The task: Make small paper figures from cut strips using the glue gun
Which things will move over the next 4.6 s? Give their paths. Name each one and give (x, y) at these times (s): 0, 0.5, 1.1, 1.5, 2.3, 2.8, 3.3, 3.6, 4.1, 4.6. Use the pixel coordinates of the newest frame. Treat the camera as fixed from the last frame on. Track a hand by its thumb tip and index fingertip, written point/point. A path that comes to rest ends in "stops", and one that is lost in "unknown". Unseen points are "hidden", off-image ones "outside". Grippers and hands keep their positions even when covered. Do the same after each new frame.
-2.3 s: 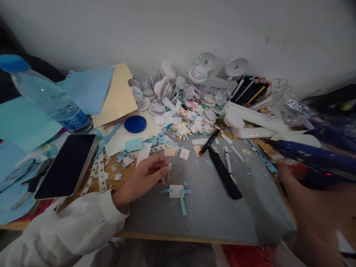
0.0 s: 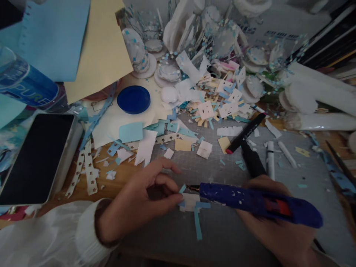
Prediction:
blue hot glue gun: (260, 204) (329, 176) (349, 215) (353, 215) stops
narrow light blue paper strip: (182, 189) (184, 192) outside outside (216, 236) (190, 225) (187, 219) (186, 216) (186, 215) (184, 206)
left hand: (184, 197)/(179, 176) (188, 204)/(179, 183) outside/(173, 240) unknown
right hand: (237, 197)/(244, 193) (275, 172)/(293, 185) (331, 229)/(339, 221) unknown

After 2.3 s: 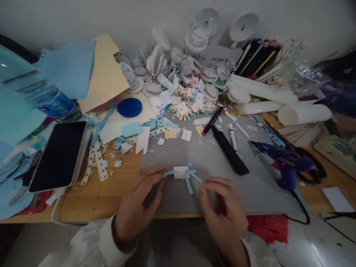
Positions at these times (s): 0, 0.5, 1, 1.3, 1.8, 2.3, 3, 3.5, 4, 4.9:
narrow light blue paper strip: (197, 179) (183, 188) (181, 186) (180, 185) (180, 181) (178, 178) (178, 177) (177, 176) (178, 184) (175, 186)
left hand: (161, 187)/(170, 179) (168, 186)/(178, 174) (168, 185)/(178, 174) (167, 185)/(177, 175) (167, 183)/(177, 174) (167, 183)/(177, 174) (167, 183)/(177, 175) (167, 182)/(177, 174) (164, 185)/(177, 175) (162, 163)/(165, 162)
right hand: (203, 189)/(201, 187) (186, 202)/(181, 197) unknown

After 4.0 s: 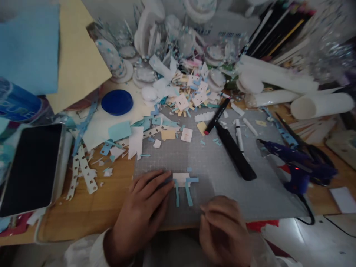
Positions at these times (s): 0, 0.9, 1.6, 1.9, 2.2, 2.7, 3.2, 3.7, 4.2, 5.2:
small pinkish-white paper rectangle: (187, 134) (187, 134) (187, 130) (183, 124) (194, 185) (192, 160) (193, 147) stops
small turquoise paper square: (120, 131) (120, 131) (120, 131) (120, 131) (120, 131) (120, 131) (120, 134) (155, 175) (223, 172) (181, 190)
black utility knife: (236, 153) (236, 153) (236, 153) (236, 153) (236, 153) (236, 153) (236, 153) (236, 153) (236, 153) (231, 148)
left hand: (162, 197)/(177, 185) (158, 180)/(162, 177) (186, 137)/(189, 136) (181, 120)/(181, 124) (184, 177)/(185, 192) (165, 179)/(175, 173) (112, 143)/(114, 134) (124, 163)/(129, 162) (185, 246)/(196, 223) (179, 220)/(186, 199)
right hand: (205, 212)/(202, 218) (249, 195)/(233, 198) (219, 179)/(212, 170) (224, 180)/(219, 173) (212, 201)/(220, 178) (195, 166)/(188, 159) (216, 159)/(211, 146) (214, 179)/(206, 167) (240, 174)/(240, 163) (232, 157)/(235, 145)

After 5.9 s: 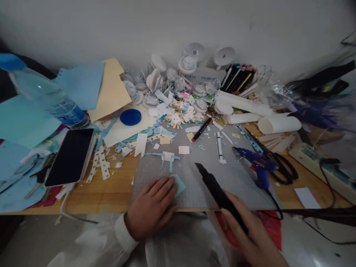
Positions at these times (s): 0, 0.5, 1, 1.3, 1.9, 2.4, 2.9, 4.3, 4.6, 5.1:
small turquoise paper square: (178, 185) (180, 187) (180, 188) (179, 188) (178, 188) (176, 191) (175, 192) (134, 131) stops
black utility knife: (221, 199) (204, 202) (199, 200) (201, 202) (220, 218) (214, 153) (216, 157) stops
short turquoise paper strip: hidden hidden hidden hidden (186, 183) (186, 183) (187, 188) (173, 160) (172, 162) (179, 154)
left hand: (176, 206)/(179, 187) (178, 203)/(179, 184) (177, 201)/(179, 184) (177, 202)/(179, 185) (177, 202)/(179, 184) (179, 209)/(177, 189) (177, 212)/(176, 191) (169, 157)/(169, 164) (170, 157)/(171, 160) (167, 161)/(166, 156)
right hand: (224, 213)/(219, 191) (207, 217)/(203, 191) (206, 216)/(197, 191) (210, 221)/(200, 194) (233, 236)/(220, 206) (220, 168)/(217, 154) (187, 209)/(184, 195) (175, 154)/(171, 154) (174, 156)/(173, 156) (182, 145)/(181, 147)

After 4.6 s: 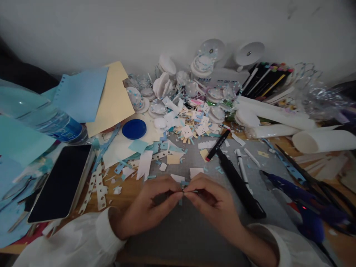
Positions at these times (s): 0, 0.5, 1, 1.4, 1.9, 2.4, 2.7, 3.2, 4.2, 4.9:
white paper figure with blue limbs: (177, 179) (178, 185) (182, 201) (183, 202) (183, 201) (174, 202) stops
narrow light blue paper strip: hidden (171, 200) (174, 220) (169, 223) (171, 214) (166, 216) stops
short turquoise paper strip: (183, 190) (191, 180) (187, 193) (183, 198) (183, 198) (175, 196) (177, 193) (182, 187) (174, 190) (176, 179)
left hand: (181, 193)/(182, 195) (176, 189)/(175, 182) (183, 207)/(181, 197) (186, 212)/(184, 195) (161, 181)/(163, 178) (141, 152)/(142, 170) (139, 153)/(140, 183) (173, 210)/(177, 217) (175, 189)/(173, 194) (178, 193)/(173, 188)
right hand: (188, 193)/(186, 194) (198, 176)/(197, 178) (188, 192)/(191, 196) (186, 195)/(191, 197) (189, 191)/(194, 195) (178, 200)/(180, 205) (199, 206)/(198, 211) unknown

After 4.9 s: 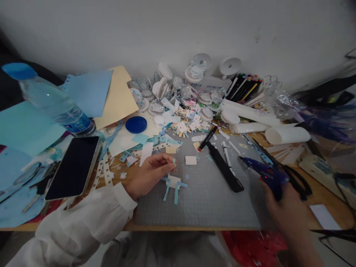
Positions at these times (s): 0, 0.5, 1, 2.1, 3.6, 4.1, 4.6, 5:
blue hot glue gun: (268, 174) (275, 141) (223, 157) (218, 158) (274, 176) stops
short turquoise paper strip: (174, 163) (177, 162) (176, 161) (177, 162) (172, 157) (174, 162) (172, 159) (193, 161)
left hand: (177, 165)/(173, 163) (177, 163)/(174, 164) (176, 163)/(175, 162) (176, 166)/(176, 164) (176, 160)/(170, 161) (177, 164)/(172, 170) (175, 161)/(164, 171) (177, 174)/(175, 167)
right hand: (259, 182)/(273, 187) (245, 147)/(257, 153) (210, 164)/(215, 162) (207, 165)/(213, 162) unknown

